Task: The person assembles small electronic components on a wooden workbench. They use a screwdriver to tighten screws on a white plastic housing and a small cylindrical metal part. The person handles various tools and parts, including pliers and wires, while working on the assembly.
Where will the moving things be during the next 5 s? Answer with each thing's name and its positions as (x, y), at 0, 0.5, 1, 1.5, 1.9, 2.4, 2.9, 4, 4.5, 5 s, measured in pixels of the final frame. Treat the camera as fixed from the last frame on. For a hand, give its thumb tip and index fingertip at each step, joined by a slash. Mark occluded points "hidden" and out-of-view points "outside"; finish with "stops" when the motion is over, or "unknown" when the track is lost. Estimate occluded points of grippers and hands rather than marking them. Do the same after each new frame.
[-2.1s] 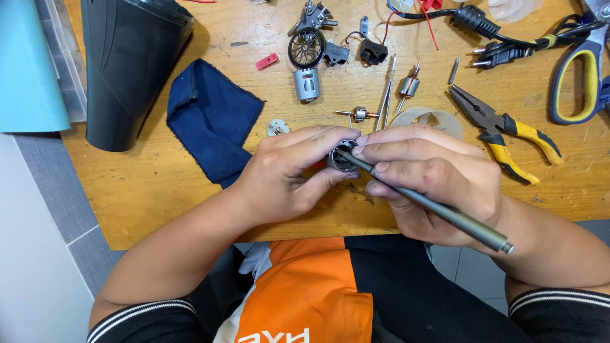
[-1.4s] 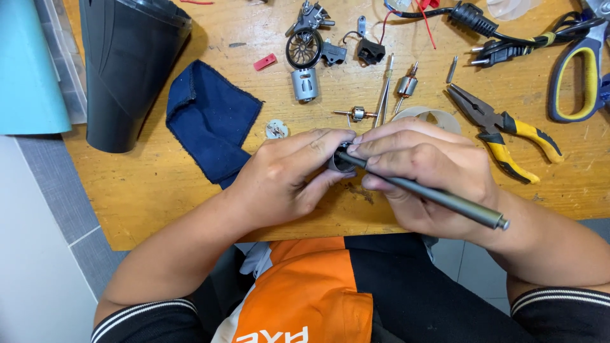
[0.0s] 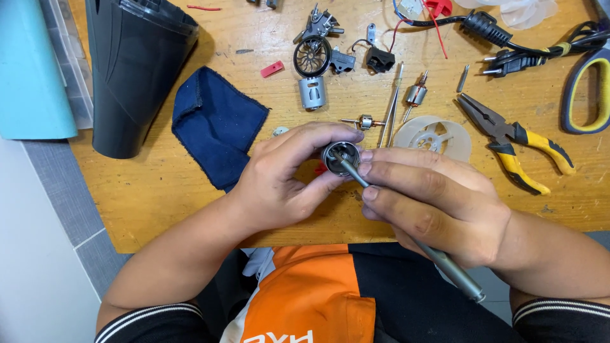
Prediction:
gray precision screwdriver: (416, 238) (413, 224) (415, 214) (429, 183) (430, 180) (425, 185) (444, 199) (477, 227) (490, 222) (487, 213)
left hand: (350, 171)/(353, 136) (346, 164)/(351, 130) (344, 168)/(352, 134) (348, 168)/(361, 132) (348, 167)/(363, 133) (349, 166)/(365, 135) (348, 168)/(362, 132) (347, 166)/(367, 130) (348, 175)/(372, 131) (350, 174)/(371, 124)
right hand: (379, 216)/(367, 196) (364, 194)/(364, 180) (361, 187)/(361, 178) (371, 178)/(366, 170) (375, 174)/(369, 170) (368, 177)/(364, 172) (382, 185)/(380, 177) (444, 230)/(432, 195) (446, 216)/(449, 186) (441, 198)/(445, 176)

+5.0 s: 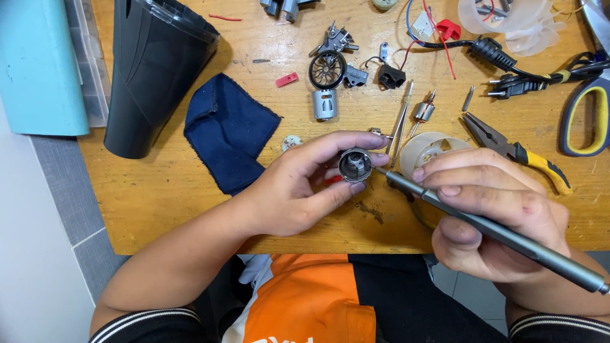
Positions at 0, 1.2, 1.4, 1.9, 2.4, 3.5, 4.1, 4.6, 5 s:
gray precision screwdriver: (491, 229) (448, 230) (456, 232) (436, 242) (417, 229) (370, 179) (371, 199) (370, 199) (400, 211)
hollow cylindrical metal motor casing: (355, 165) (355, 164) (355, 165) (354, 170) (344, 166) (335, 166) (335, 182) (339, 184) (334, 177)
left hand: (358, 186)/(381, 139) (363, 188)/(371, 150) (363, 190)/(371, 152) (364, 194)/(366, 157) (346, 186)/(359, 148) (343, 170)/(350, 157) (354, 199)/(357, 188) (352, 201)/(359, 191) (357, 190)/(343, 175)
right hand: (446, 213)/(451, 192) (409, 220)/(410, 196) (418, 219)/(420, 199) (398, 229)/(395, 202) (409, 250)/(378, 211) (394, 199)/(385, 189) (401, 226)/(382, 202) (400, 221)/(382, 201) (391, 222)/(373, 200)

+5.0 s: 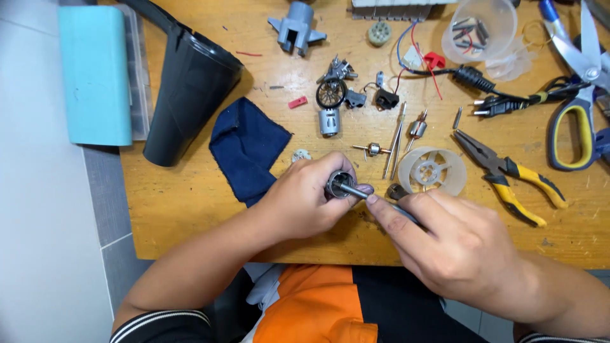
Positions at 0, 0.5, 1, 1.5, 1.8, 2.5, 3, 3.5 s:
gray precision screwdriver: (396, 209) (380, 214) (386, 212) (352, 199) (351, 196) (373, 194) (417, 168) (453, 166)
hollow cylindrical metal motor casing: (339, 185) (339, 183) (339, 185) (340, 187) (340, 185) (332, 171) (328, 151) (341, 145)
left hand: (360, 197)/(347, 183) (357, 189)/(333, 176) (342, 196)/(333, 180) (348, 198)/(335, 182) (346, 193)/(331, 181) (359, 177)/(336, 164) (346, 160)/(345, 135) (343, 166)/(353, 128)
right hand: (389, 219)/(372, 199) (384, 225)/(363, 209) (395, 226)/(367, 207) (399, 229)/(370, 206) (398, 226)/(364, 195) (415, 219)/(390, 200) (426, 250)/(398, 147) (426, 169)/(417, 160)

